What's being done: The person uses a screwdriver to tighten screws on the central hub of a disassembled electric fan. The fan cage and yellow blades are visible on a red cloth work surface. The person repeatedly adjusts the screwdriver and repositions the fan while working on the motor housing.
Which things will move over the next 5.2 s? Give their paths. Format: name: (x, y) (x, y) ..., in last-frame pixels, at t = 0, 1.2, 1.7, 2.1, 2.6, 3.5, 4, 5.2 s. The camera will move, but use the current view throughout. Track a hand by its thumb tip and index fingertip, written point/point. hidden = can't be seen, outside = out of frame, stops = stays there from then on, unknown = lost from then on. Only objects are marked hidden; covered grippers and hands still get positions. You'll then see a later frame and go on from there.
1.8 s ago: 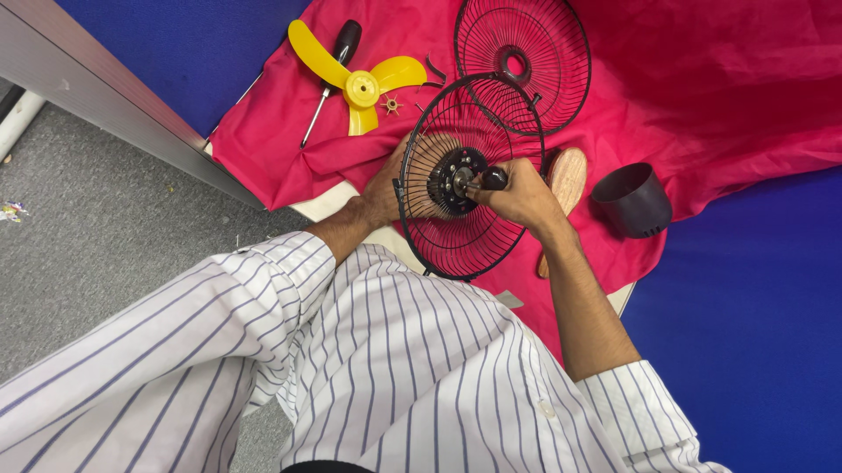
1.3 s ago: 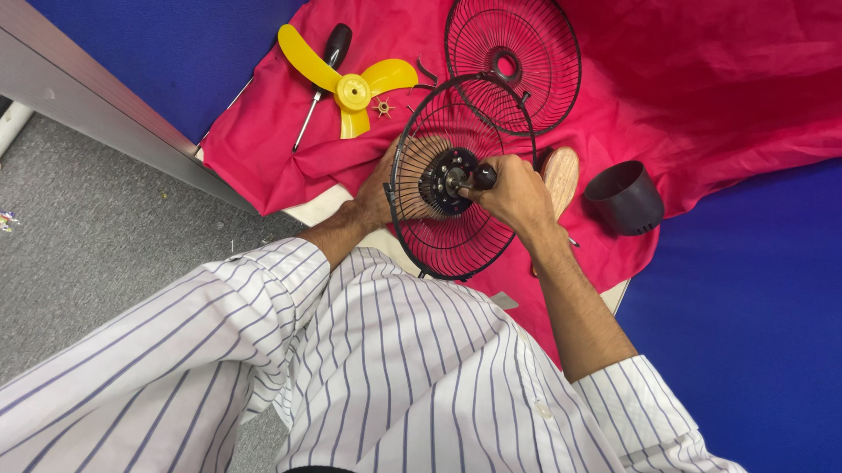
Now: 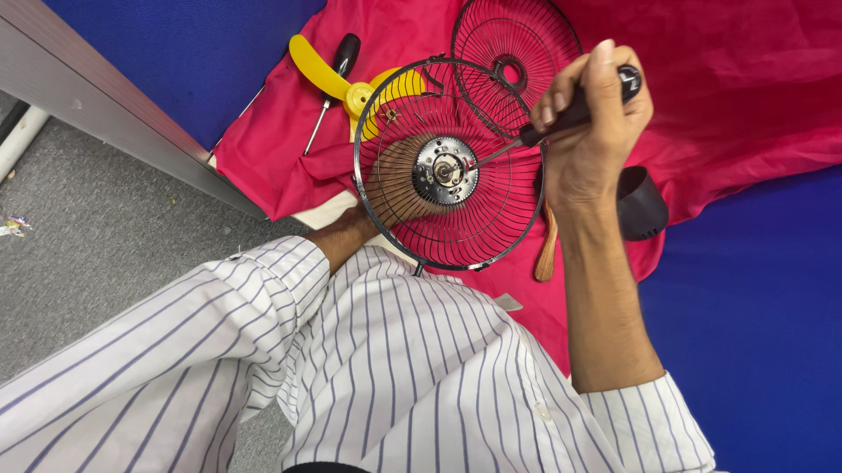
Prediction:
black fan motor with attached wire cage: (446, 171) (442, 170) (440, 169) (441, 170) (442, 172) (425, 155) (432, 165) (434, 163)
black-handled screwdriver: (550, 126) (494, 120) (498, 124) (495, 121) (485, 121) (552, 143) (493, 130) (458, 159)
left hand: (452, 208)/(437, 139) (454, 204)/(452, 149) (452, 205)/(451, 146) (453, 205)/(454, 148) (455, 206)/(453, 144) (445, 194)/(427, 138) stops
right hand: (608, 50)/(590, 93) (488, 106)/(534, 45) (485, 114)/(527, 53) (483, 100)/(511, 44) (484, 91)/(500, 28) (553, 75)/(602, 36) (466, 148)/(476, 138) (444, 175)/(462, 162)

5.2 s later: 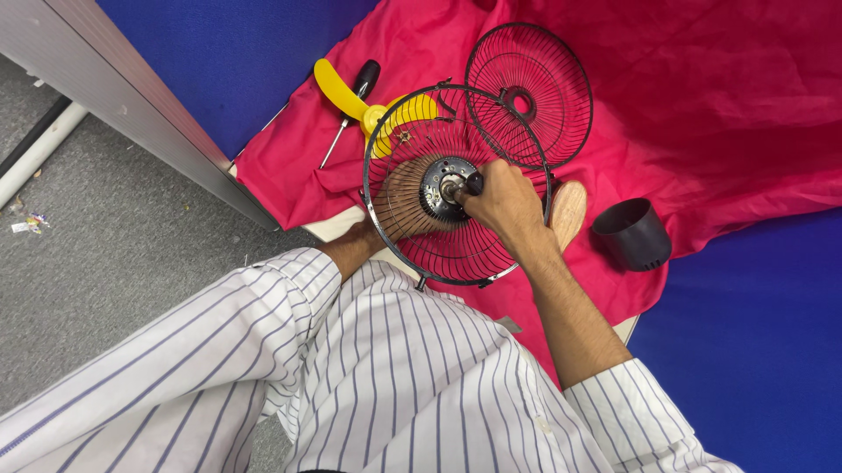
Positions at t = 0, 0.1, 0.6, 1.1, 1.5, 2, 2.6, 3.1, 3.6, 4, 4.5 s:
black fan motor with attached wire cage: (451, 188) (450, 187) (451, 183) (448, 188) (449, 189) (449, 190) (450, 187) (449, 186) (462, 206) (473, 209) (489, 222)
black-handled screwdriver: (475, 185) (473, 185) (531, 186) (507, 152) (499, 159) (496, 156) (487, 134) (484, 128) (529, 174) (556, 241) (556, 265)
left hand: (457, 230)/(451, 167) (456, 229)/(454, 169) (461, 224)/(451, 160) (457, 225)/(449, 168) (459, 225)/(455, 172) (459, 225)/(456, 175) (459, 227)/(455, 171) (462, 219)/(461, 167) (455, 242)/(459, 184) (462, 240)/(471, 185) (477, 224)/(499, 190)
right hand: (460, 199)/(478, 188) (462, 198)/(480, 190) (480, 153)/(494, 149) (564, 61)/(548, 119) (544, 74)/(534, 125) (535, 66)/(527, 119) (522, 58)/(496, 48) (475, 80)/(487, 52) (520, 163)/(554, 133) (571, 255)/(571, 228) (575, 273)/(573, 262)

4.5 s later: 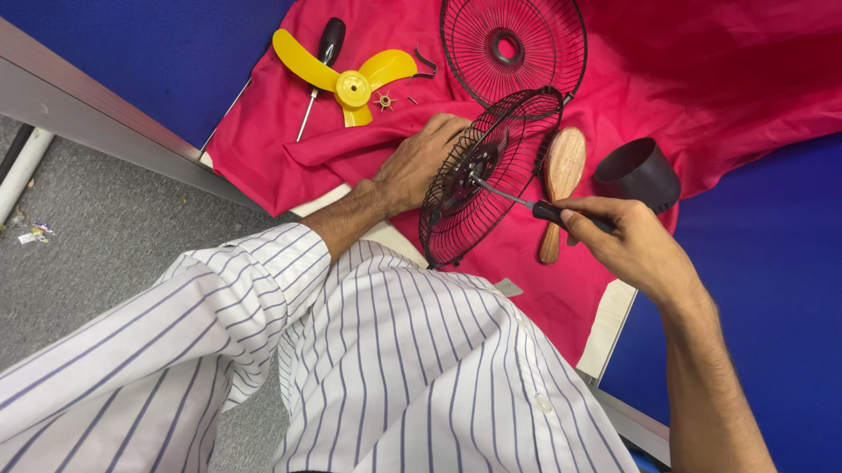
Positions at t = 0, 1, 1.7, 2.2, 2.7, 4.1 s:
black fan motor with attached wire cage: (471, 175) (482, 175) (469, 177) (462, 176) (458, 172) (454, 167)
black-handled screwdriver: (546, 212) (547, 223) (539, 220) (533, 212) (541, 194) (540, 188)
left hand: (459, 178)/(477, 137) (463, 175)/(487, 132) (457, 185)/(468, 148) (449, 188)/(463, 146) (451, 191)/(455, 145) (452, 195)/(451, 141)
right hand: (567, 218)/(565, 206) (563, 228)/(552, 232) (555, 242)/(540, 214) (548, 212)/(537, 212) (563, 211)/(562, 180) (568, 198)/(592, 160)

